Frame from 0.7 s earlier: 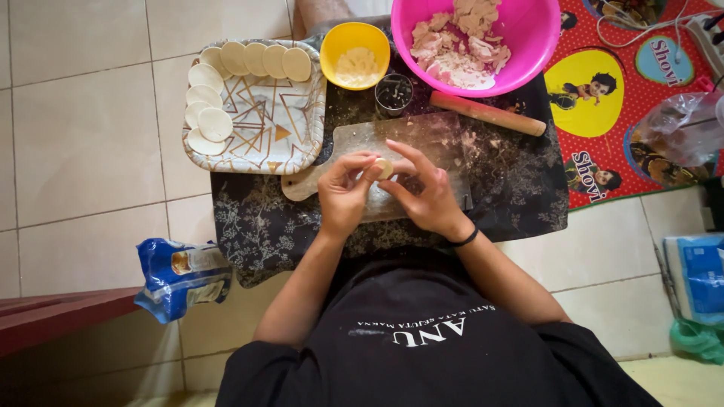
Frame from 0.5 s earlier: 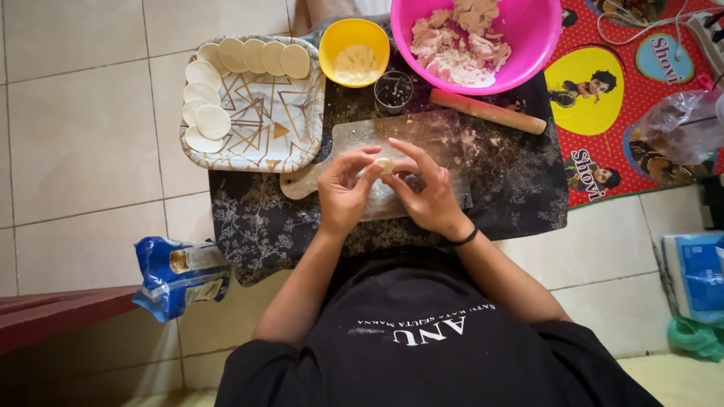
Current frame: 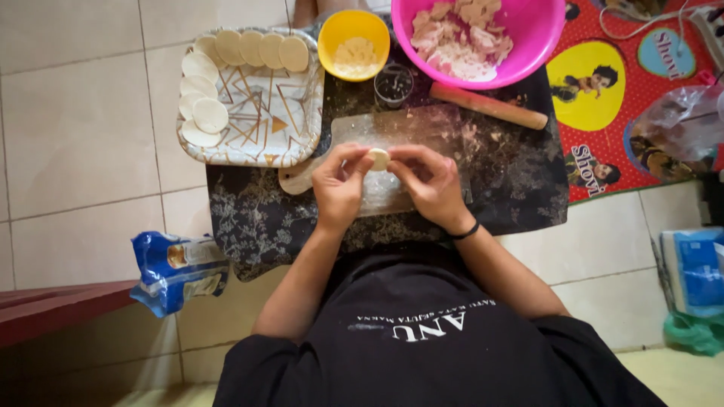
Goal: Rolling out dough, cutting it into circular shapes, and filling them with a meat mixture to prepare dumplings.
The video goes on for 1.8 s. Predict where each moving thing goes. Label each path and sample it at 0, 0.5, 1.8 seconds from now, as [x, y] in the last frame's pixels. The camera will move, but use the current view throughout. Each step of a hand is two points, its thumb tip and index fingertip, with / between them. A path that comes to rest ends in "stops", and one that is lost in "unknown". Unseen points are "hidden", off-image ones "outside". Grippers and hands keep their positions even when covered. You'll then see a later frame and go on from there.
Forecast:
left hand: [379, 157]/[375, 148] [390, 162]/[386, 150] [387, 163]/[392, 149]

